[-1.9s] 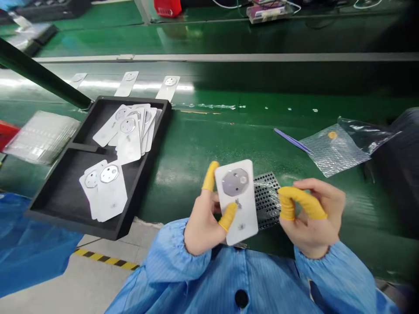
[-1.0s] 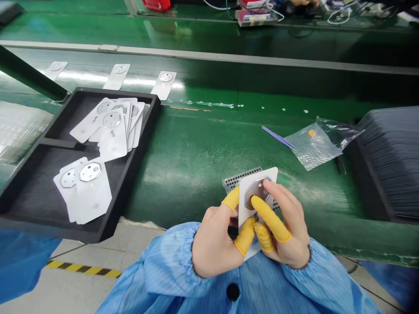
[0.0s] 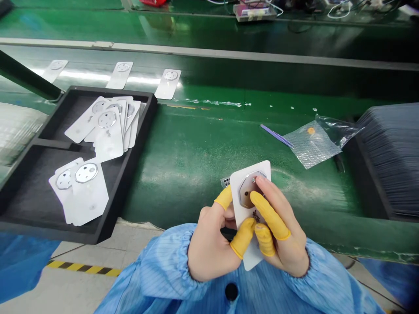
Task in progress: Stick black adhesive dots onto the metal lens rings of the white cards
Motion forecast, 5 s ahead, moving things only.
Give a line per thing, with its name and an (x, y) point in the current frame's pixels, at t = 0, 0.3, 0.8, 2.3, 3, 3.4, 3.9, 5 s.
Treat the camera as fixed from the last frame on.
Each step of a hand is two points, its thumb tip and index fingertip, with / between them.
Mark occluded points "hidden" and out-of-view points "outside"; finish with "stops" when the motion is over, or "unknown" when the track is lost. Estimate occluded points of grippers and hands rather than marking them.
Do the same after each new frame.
white card with metal lens ring: (252, 214) (251, 216) (254, 225) (188, 186) (195, 184) (196, 182) (199, 183) (194, 180)
purple tweezers: (277, 136) (277, 136) (277, 136) hidden (196, 167) (197, 169) hidden (252, 137)
left hand: (257, 233)/(254, 205) (254, 235)/(250, 215) (255, 220)/(253, 189) (197, 176)/(193, 166) (189, 186)/(186, 187) (187, 186)/(188, 181) (188, 187)/(191, 182) (192, 177)/(181, 154)
right hand: (255, 225)/(260, 198) (254, 228)/(249, 200) (271, 205)/(290, 173) unknown

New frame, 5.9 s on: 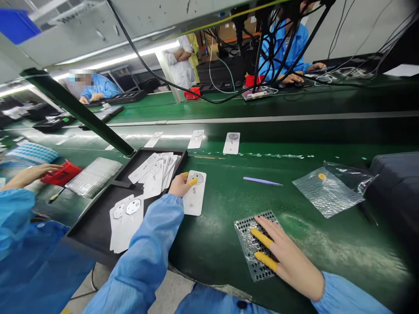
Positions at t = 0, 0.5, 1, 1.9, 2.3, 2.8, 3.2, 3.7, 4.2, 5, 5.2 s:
white card with metal lens ring: (232, 143) (235, 144) (220, 146) (245, 232) (233, 229) (255, 244) (255, 244) (258, 244) (257, 251) (252, 252) (249, 252)
clear sheet of black adhesive dots: (260, 245) (261, 234) (275, 222) (269, 223) (265, 236) (261, 239) stops
left hand: (202, 178)/(195, 174) (240, 140)/(234, 138) (232, 153)/(218, 138) (254, 233)/(256, 230) (240, 234)/(238, 219) (254, 257)/(244, 219) (252, 259)/(241, 223) (256, 262)/(246, 222) (254, 250)/(242, 217) (248, 232)/(250, 221) (245, 230)/(246, 222)
right hand: (259, 250)/(251, 227) (264, 241)/(255, 225) (282, 232)/(276, 212) (261, 235)/(253, 229) (259, 224)/(256, 223) (262, 241)/(251, 224) (257, 262)/(247, 235) (256, 257)/(248, 227) (262, 239)/(261, 211) (259, 236)/(265, 211) (256, 235)/(262, 211)

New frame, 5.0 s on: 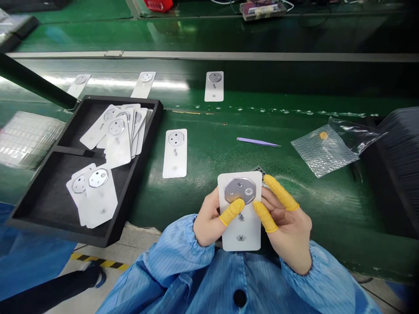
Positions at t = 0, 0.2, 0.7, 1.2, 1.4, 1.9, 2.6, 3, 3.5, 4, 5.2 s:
white card with metal lens ring: (240, 211) (237, 211) (237, 208) (234, 211) (231, 207) (207, 176) (211, 175) (213, 175) (213, 176) (209, 174) (213, 173)
purple tweezers: (259, 142) (259, 142) (259, 142) (259, 142) (259, 142) (250, 134) (229, 166) (229, 166) (224, 163) (229, 163) (228, 164)
left hand: (244, 203)/(246, 191) (241, 201)/(242, 192) (240, 196)/(241, 186) (239, 198)/(235, 192) (234, 188)/(232, 184) (213, 173)/(201, 142) (211, 173)/(206, 175) (205, 179)/(207, 182) (206, 182)/(208, 180) (210, 173)/(206, 170) (207, 174)/(206, 175)
right hand: (256, 205)/(267, 180) (253, 204)/(264, 180) (251, 196)/(257, 175) (245, 199)/(249, 178) (251, 187)/(250, 166) (251, 138)/(248, 133) (235, 168)/(219, 164) (233, 169)/(226, 176) (234, 167)/(225, 173) (232, 163)/(224, 162) (230, 172)/(225, 175)

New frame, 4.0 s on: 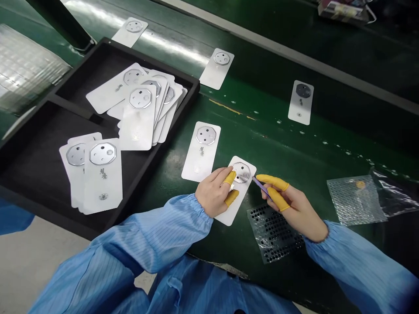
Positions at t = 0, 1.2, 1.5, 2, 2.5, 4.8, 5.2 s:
white card with metal lens ring: (301, 102) (301, 102) (301, 102) (301, 102) (301, 102) (124, 115) (131, 119)
purple tweezers: (263, 188) (256, 184) (257, 184) (278, 171) (299, 182) stops
left hand: (236, 190)/(232, 183) (232, 189)/(230, 189) (230, 189)/(234, 190) (234, 193)/(235, 176) (237, 194)/(239, 169) unknown
right hand: (268, 190)/(256, 183) (257, 194)/(251, 196) (260, 193)/(254, 200) (280, 177)/(273, 166) (253, 173)/(248, 170) (138, 130)/(144, 110) (164, 137)/(159, 127)

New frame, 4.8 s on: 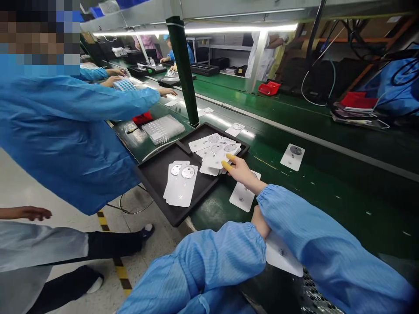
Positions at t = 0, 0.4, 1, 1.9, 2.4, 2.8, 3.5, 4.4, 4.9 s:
white card with metal lens ring: hidden hidden (307, 267) (317, 291) hidden hidden (283, 229) stops
white card with metal lens ring: (221, 155) (225, 158) (253, 166) (253, 166) hidden hidden hidden hidden hidden
stack of white cards: (213, 154) (213, 154) (213, 154) (213, 154) (216, 151) (212, 150) (206, 145) (242, 205) (233, 205)
right hand: (222, 164)/(224, 155) (233, 170)/(229, 164) (331, 275)/(335, 252) (334, 303)/(347, 284) unknown

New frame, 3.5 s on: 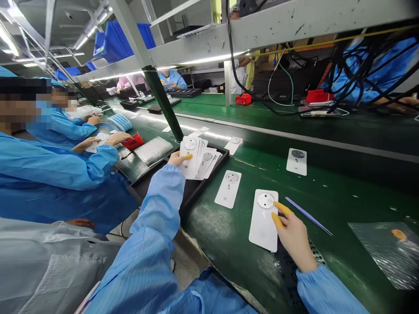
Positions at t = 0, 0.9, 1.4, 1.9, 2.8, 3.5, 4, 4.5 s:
stack of white cards: (189, 157) (223, 205) (217, 207) (215, 209) (216, 206) (170, 193) (168, 192) hidden
left hand: (191, 151)/(190, 152) (215, 217)/(211, 200) (169, 183)/(165, 181) (174, 183)/(170, 181) (223, 217)/(209, 199) (174, 194)/(176, 183) (174, 189)/(172, 186) (207, 161)/(203, 158)
right hand: (274, 217)/(272, 209) (223, 214)/(224, 206) (223, 217)/(222, 209) (223, 216)/(221, 209) (222, 217)/(220, 201) (217, 222)/(210, 209) stops

